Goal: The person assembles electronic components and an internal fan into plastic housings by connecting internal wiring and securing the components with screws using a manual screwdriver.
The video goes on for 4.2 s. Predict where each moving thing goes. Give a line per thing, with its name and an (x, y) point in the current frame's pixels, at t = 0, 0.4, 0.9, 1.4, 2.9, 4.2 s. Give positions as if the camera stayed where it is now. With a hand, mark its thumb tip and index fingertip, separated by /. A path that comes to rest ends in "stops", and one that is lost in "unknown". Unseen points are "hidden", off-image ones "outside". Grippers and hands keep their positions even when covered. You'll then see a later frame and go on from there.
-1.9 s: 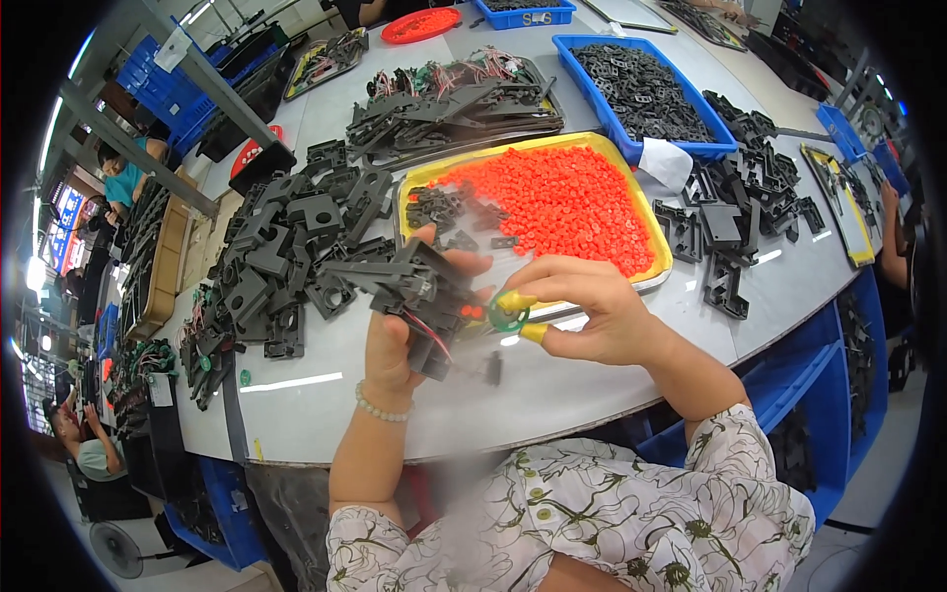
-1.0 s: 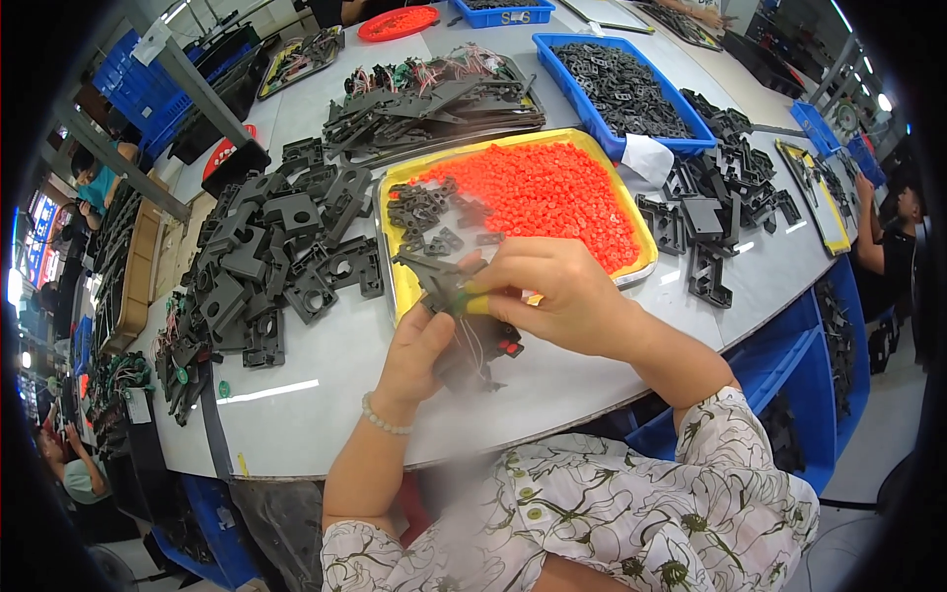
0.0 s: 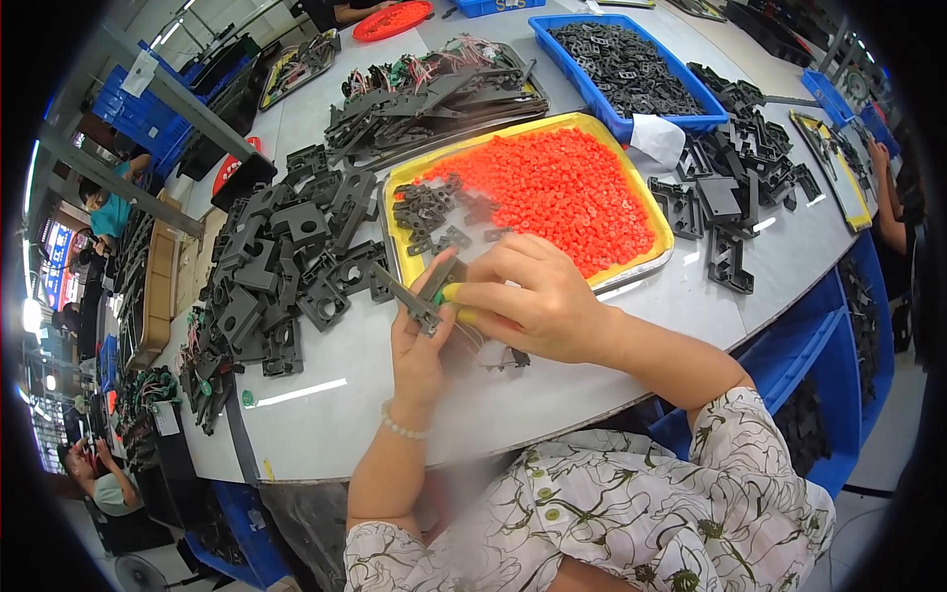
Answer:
black plastic housing with long arm: (441, 300) (446, 306) (449, 305) (454, 299) (411, 300) (380, 306)
green round fan with wires: (441, 296) (448, 299) (452, 294) hidden (386, 288) (366, 302)
left hand: (450, 308)/(444, 257) (443, 309)/(451, 258) (439, 311)/(454, 258) (452, 314)/(455, 258) (387, 290)/(392, 240) (378, 306)/(345, 253)
right hand: (476, 313)/(464, 294) (484, 310)/(472, 286) (486, 309)/(480, 290) (492, 315)/(488, 293) (488, 298)/(468, 262) (475, 343)/(465, 323)

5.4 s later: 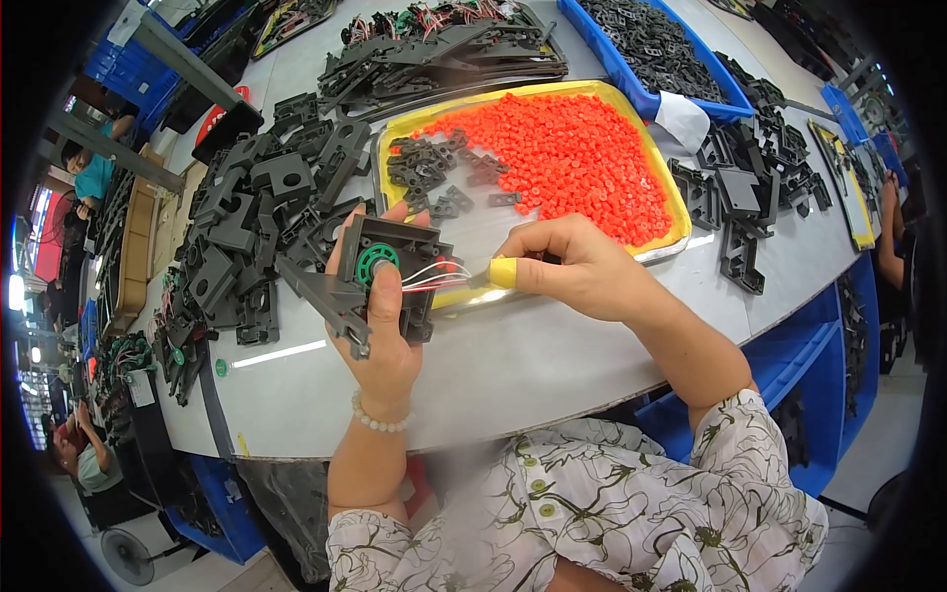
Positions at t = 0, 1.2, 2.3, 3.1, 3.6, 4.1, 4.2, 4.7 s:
black plastic housing with long arm: (391, 272) (392, 273) (422, 278) (432, 271) (430, 281) (432, 294) (436, 294) (419, 284)
green round fan with wires: (377, 265) (374, 263) (408, 265) (426, 269) (432, 282) (427, 304) (432, 306) (403, 282)
left hand: (381, 266)/(362, 208) (374, 263)/(362, 210) (412, 266)/(401, 216) (437, 271)/(407, 220) (448, 285)/(404, 225) (439, 309)/(394, 239) (442, 309)/(398, 242) (408, 281)/(379, 231)
right hand: (499, 276)/(496, 278) (512, 312)/(502, 280) (505, 294)/(510, 270) (509, 294)/(518, 282) (502, 293)/(511, 278) (500, 302)/(519, 293) (501, 301)/(521, 296) (501, 295)/(502, 263)

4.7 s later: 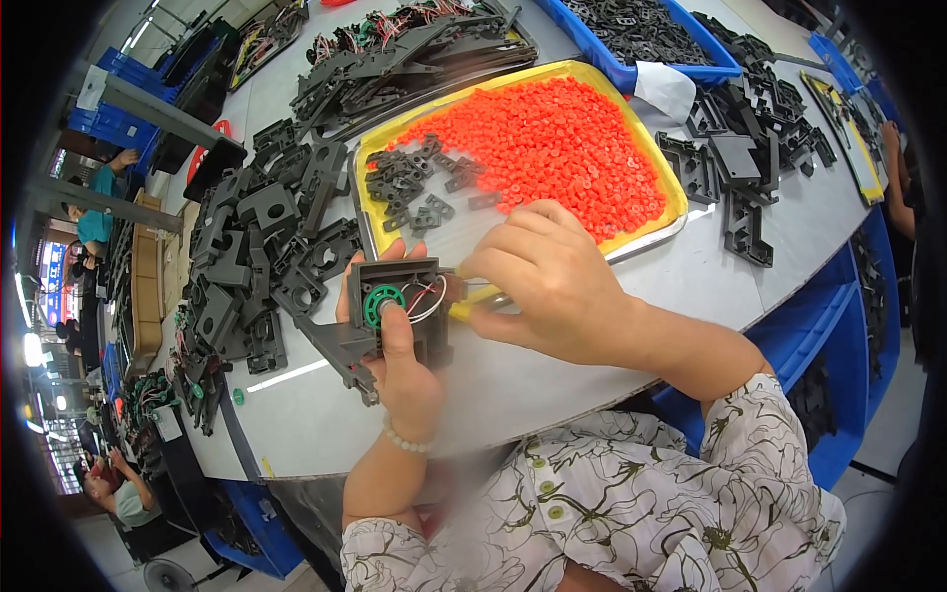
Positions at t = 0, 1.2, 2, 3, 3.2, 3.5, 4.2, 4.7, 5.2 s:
black plastic housing with long arm: (400, 305) (401, 299) (402, 298) (397, 293) (406, 295) (406, 284) (408, 285) (382, 290) (349, 298)
green round fan with wires: (383, 305) (400, 298) (393, 291) (393, 289) (406, 292) (394, 280) (399, 280) (358, 276) (323, 293)
left hand: (386, 305)/(355, 256) (404, 300)/(369, 255) (392, 292)/(373, 243) (400, 293)/(366, 250) (412, 296)/(376, 252) (395, 280)/(380, 242) (404, 279)/(391, 240) (357, 274)/(358, 241) (324, 290)/(312, 253)
right hand: (484, 305)/(479, 274) (459, 324)/(446, 312) (473, 301)/(456, 285) (467, 318)/(461, 311) (453, 322)/(453, 315) (460, 317)/(438, 303) (459, 320)/(444, 315) (496, 251)/(485, 228) (462, 292)/(466, 262)

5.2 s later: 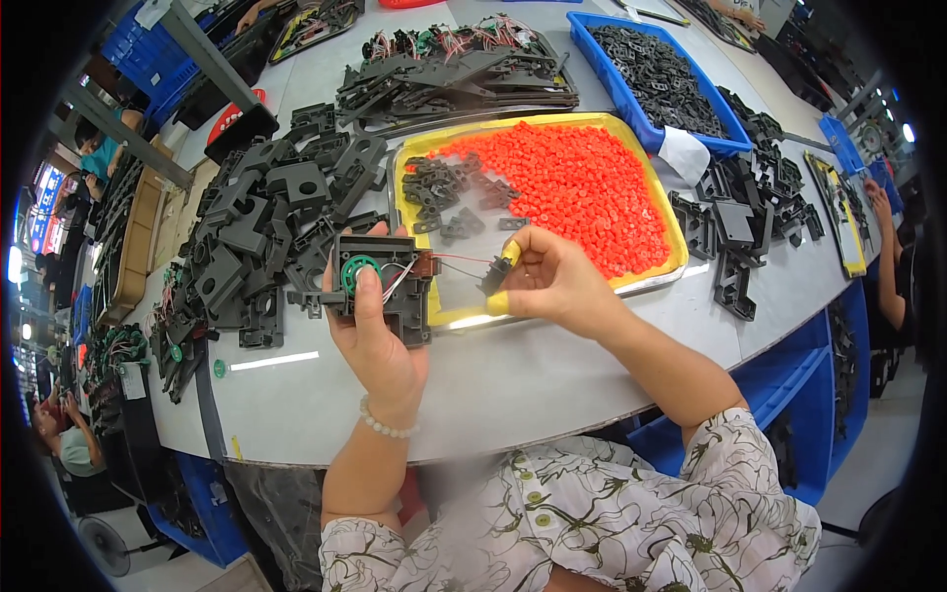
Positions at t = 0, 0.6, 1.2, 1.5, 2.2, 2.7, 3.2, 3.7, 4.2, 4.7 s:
black plastic housing with long arm: (385, 284) (393, 290) (417, 299) (421, 298) (418, 304) (420, 301) (419, 299) (422, 292) stops
green round fan with wires: (360, 274) (378, 285) (409, 294) (411, 296) (406, 301) (409, 295) (408, 293) stops
left hand: (365, 269)/(353, 233) (384, 280)/(353, 243) (417, 289)/(387, 249) (419, 291)/(391, 252) (410, 293)/(393, 255) (415, 288)/(397, 251) (414, 286)/(391, 255) (421, 280)/(397, 245) stops
right hand: (492, 299)/(498, 273) (489, 283)/(469, 267) (473, 315)/(475, 324) (472, 320)/(471, 330) (466, 322)/(443, 307) (465, 322)/(462, 325) stops

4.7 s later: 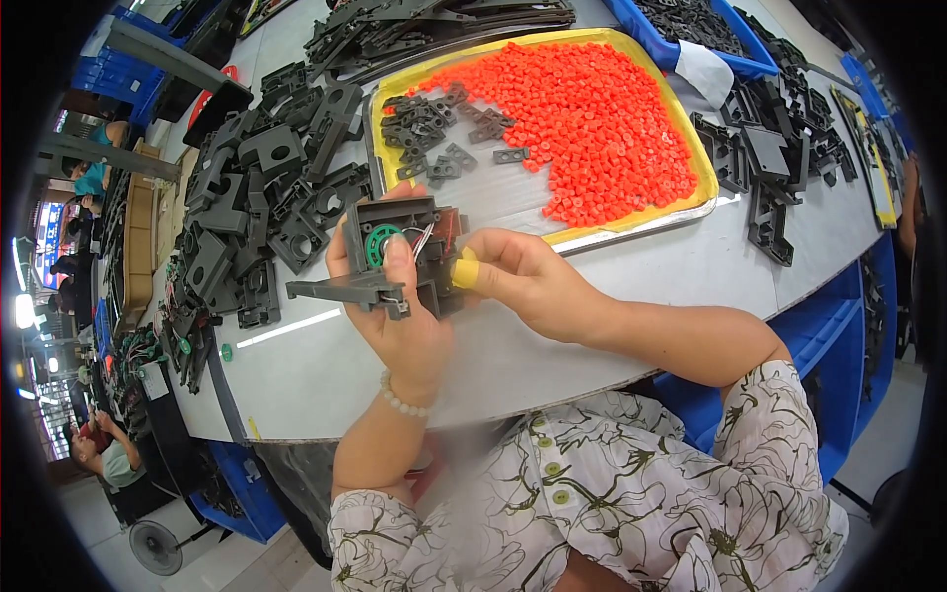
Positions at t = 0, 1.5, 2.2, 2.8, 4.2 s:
green round fan with wires: (385, 246) (381, 267) (384, 250) stops
left hand: (390, 238)/(359, 202) (385, 258)/(359, 212) (380, 243)/(379, 198) (379, 240)/(374, 197) (382, 245)/(352, 202)
right hand: (460, 271)/(450, 279) (451, 286)/(421, 262) (452, 273)/(426, 259) (472, 281)/(442, 238) (459, 283)/(460, 287)

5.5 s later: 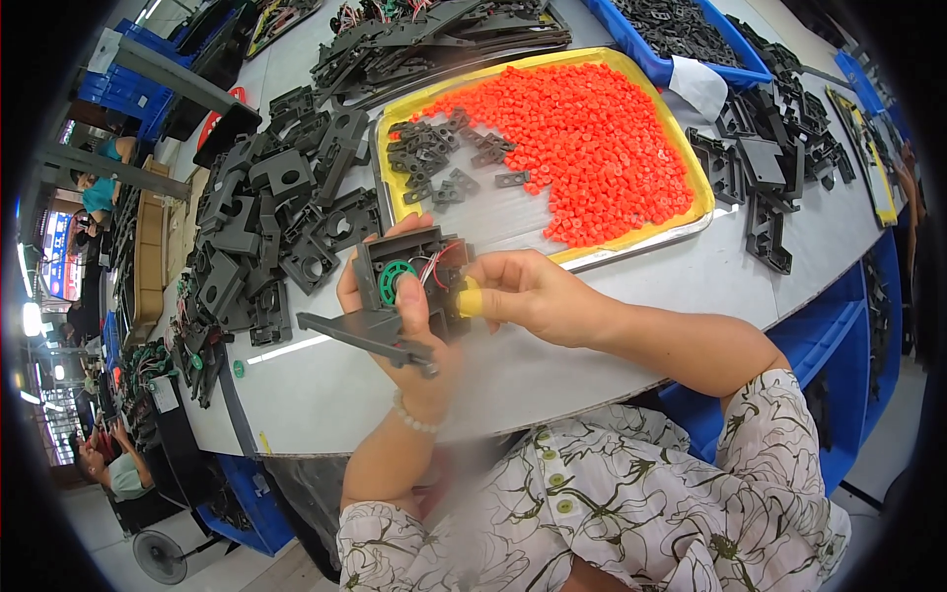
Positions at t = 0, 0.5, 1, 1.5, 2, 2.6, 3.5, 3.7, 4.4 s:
green round fan with wires: (398, 281) (388, 285) (392, 286) (396, 290) (386, 277) (394, 279) (388, 273) (394, 274) (398, 261)
left hand: (399, 278)/(373, 232) (390, 278)/(373, 232) (394, 283)/(371, 232) (394, 288)/(381, 238) (388, 270)/(366, 229) (397, 275)/(383, 233) (388, 265)/(371, 223) (392, 268)/(380, 223) (398, 258)/(387, 218)
right hand: (460, 302)/(461, 308) (459, 294)/(458, 274) (461, 301)/(459, 293) (459, 308)/(435, 283) (457, 303)/(459, 301) (462, 303)/(460, 305) (469, 304)/(456, 242) (482, 304)/(454, 253) (491, 296)/(461, 248)

